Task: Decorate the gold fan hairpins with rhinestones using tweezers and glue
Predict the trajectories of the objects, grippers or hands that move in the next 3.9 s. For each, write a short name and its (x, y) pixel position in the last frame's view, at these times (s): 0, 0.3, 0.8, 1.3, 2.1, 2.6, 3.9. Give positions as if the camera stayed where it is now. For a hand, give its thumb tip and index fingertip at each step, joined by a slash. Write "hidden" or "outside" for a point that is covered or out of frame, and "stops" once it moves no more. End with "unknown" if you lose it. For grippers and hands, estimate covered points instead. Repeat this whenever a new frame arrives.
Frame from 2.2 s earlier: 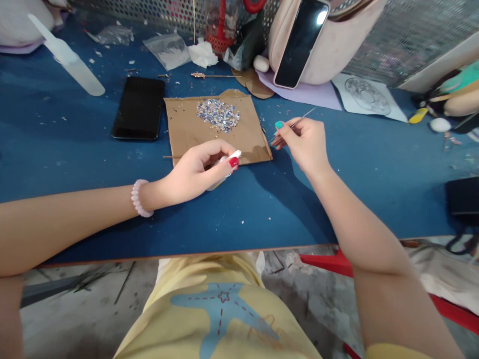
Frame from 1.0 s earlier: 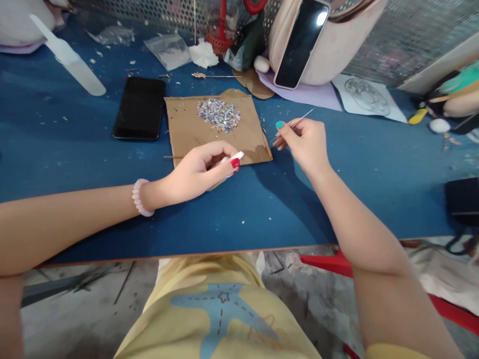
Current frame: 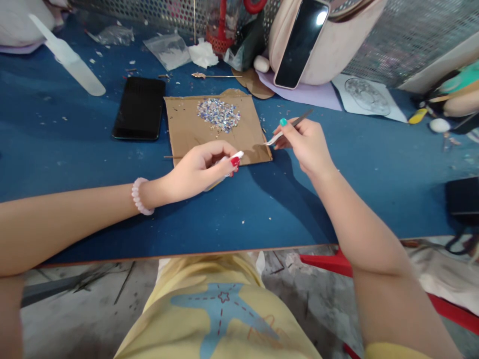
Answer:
white glue bottle with yellow label: (223, 173) (223, 173) (223, 173) (223, 173) (219, 173) (220, 174) (218, 164)
metal tweezers: (290, 127) (289, 127) (291, 127) (292, 127) (290, 130) (290, 130) (283, 154)
left hand: (244, 163)/(237, 167) (243, 163)/(237, 167) (244, 163)/(237, 167) (247, 163)/(237, 167) (243, 154)/(234, 162) (244, 156)/(235, 163) (238, 170)/(236, 171)
right hand: (280, 117)/(277, 134) (280, 119)/(275, 134) (279, 122)/(277, 136) (276, 120)/(276, 136) (271, 126)/(278, 140) (279, 125)/(279, 138) (264, 165)/(255, 162)

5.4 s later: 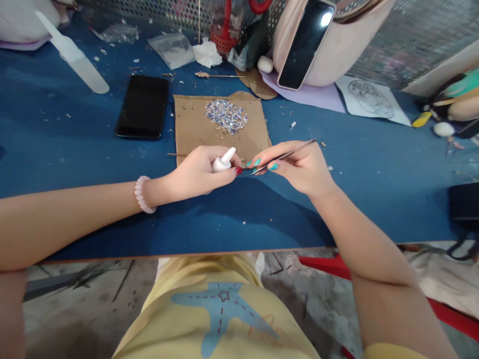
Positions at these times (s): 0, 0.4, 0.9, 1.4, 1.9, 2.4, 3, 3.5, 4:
white glue bottle with yellow label: (221, 165) (221, 165) (222, 166) (221, 166) (221, 166) (223, 168) (222, 169) (224, 177) (225, 175)
metal tweezers: (284, 156) (286, 154) (286, 153) (286, 153) (288, 153) (286, 153) (292, 151) (278, 169) (264, 186)
left hand: (238, 173)/(236, 174) (237, 174)/(238, 173) (241, 175)/(237, 174) (237, 174)/(240, 176) (242, 173)/(235, 179) (243, 178)/(244, 176) (242, 176)/(235, 180) (239, 182)/(241, 186) (242, 181)/(240, 185)
right hand: (266, 166)/(256, 164) (268, 162)/(258, 163) (270, 161)/(259, 163) (270, 161)/(260, 163) (273, 160)/(260, 163) (272, 162)/(259, 164) (276, 156)/(264, 164) (253, 176)/(230, 157) (257, 173)/(241, 158)

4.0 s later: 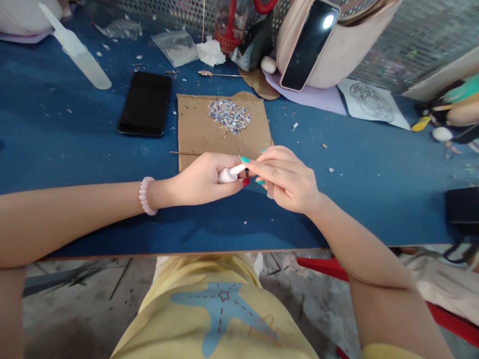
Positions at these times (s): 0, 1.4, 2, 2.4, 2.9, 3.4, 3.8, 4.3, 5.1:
white glue bottle with yellow label: (228, 175) (225, 174) (224, 174) (225, 174) (224, 172) (232, 197) (224, 175) (227, 188) (222, 176)
metal tweezers: (268, 186) (283, 152) (263, 150) (263, 150) (262, 148) stops
left hand: (245, 181)/(243, 185) (246, 181)/(233, 189) (246, 179)/(231, 188) (246, 181)/(232, 188) (248, 178)/(234, 187) (248, 209)/(268, 210) (245, 184)/(266, 179) (239, 197)/(262, 192) (238, 181)/(263, 169)
right hand: (261, 173)/(247, 158) (262, 148)/(275, 169) (273, 144)/(264, 146) (265, 143)/(265, 157) (265, 145)/(265, 148) unknown

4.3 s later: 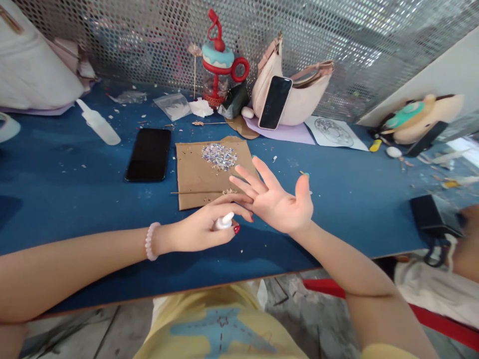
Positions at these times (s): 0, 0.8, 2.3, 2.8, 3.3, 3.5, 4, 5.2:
white glue bottle with yellow label: (223, 222) (218, 213) (263, 232) (275, 233) (283, 233) (267, 223) (291, 199) (277, 220)
left hand: (234, 229)/(252, 224) (232, 216)/(251, 204) (246, 219)/(246, 232) (245, 241)/(229, 247) (248, 235)/(246, 237) (252, 219)/(247, 226) (236, 192)/(248, 188) (246, 222)/(243, 227)
right hand: (304, 170)/(245, 158) (289, 196)/(240, 175) (287, 252)/(241, 236) unknown

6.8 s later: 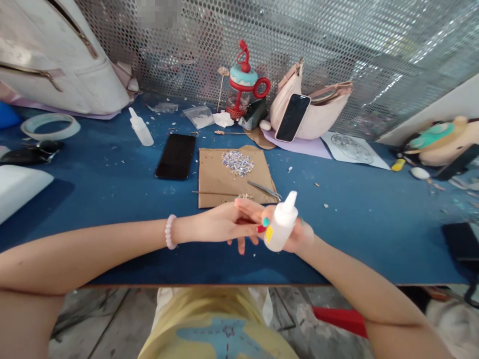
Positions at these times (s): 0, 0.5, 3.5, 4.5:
white glue bottle with yellow label: (281, 224) (284, 229) (275, 190) (282, 190)
gold fan hairpin: (226, 194) (226, 194) (226, 194) (245, 180)
left hand: (266, 230)/(262, 237) (257, 242)/(258, 252) (235, 301)/(240, 282) (222, 191)/(224, 196)
right hand: (300, 217)/(262, 227) (302, 221)/(262, 235) (270, 192)/(272, 187) (274, 192)/(278, 186)

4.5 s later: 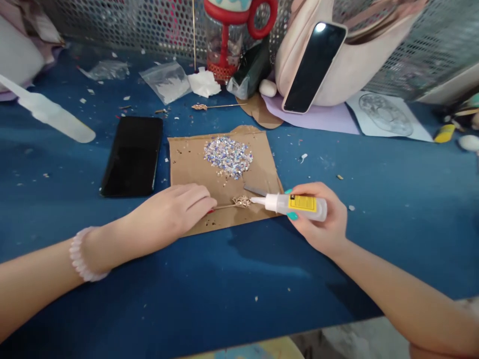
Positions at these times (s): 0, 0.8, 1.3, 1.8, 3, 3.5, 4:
white glue bottle with yellow label: (296, 205) (290, 212) (289, 213) (275, 237) (215, 255) stops
metal tweezers: (260, 193) (260, 193) (260, 193) (260, 193) (306, 202) (289, 222) (290, 221)
gold fan hairpin: (236, 202) (240, 207) (240, 206) (246, 204) (246, 208) stops
left hand: (206, 207)/(210, 210) (210, 230)/(228, 228) (208, 230)/(227, 226) (224, 252)/(234, 229) (217, 250)/(219, 242) (217, 248)/(220, 244) (219, 250)/(229, 237)
right hand: (283, 208)/(290, 199) (282, 222)/(283, 206) (281, 224)/(279, 208) (271, 246)/(274, 239) (278, 208)/(277, 202) (265, 219)/(259, 223) (267, 217)/(259, 221)

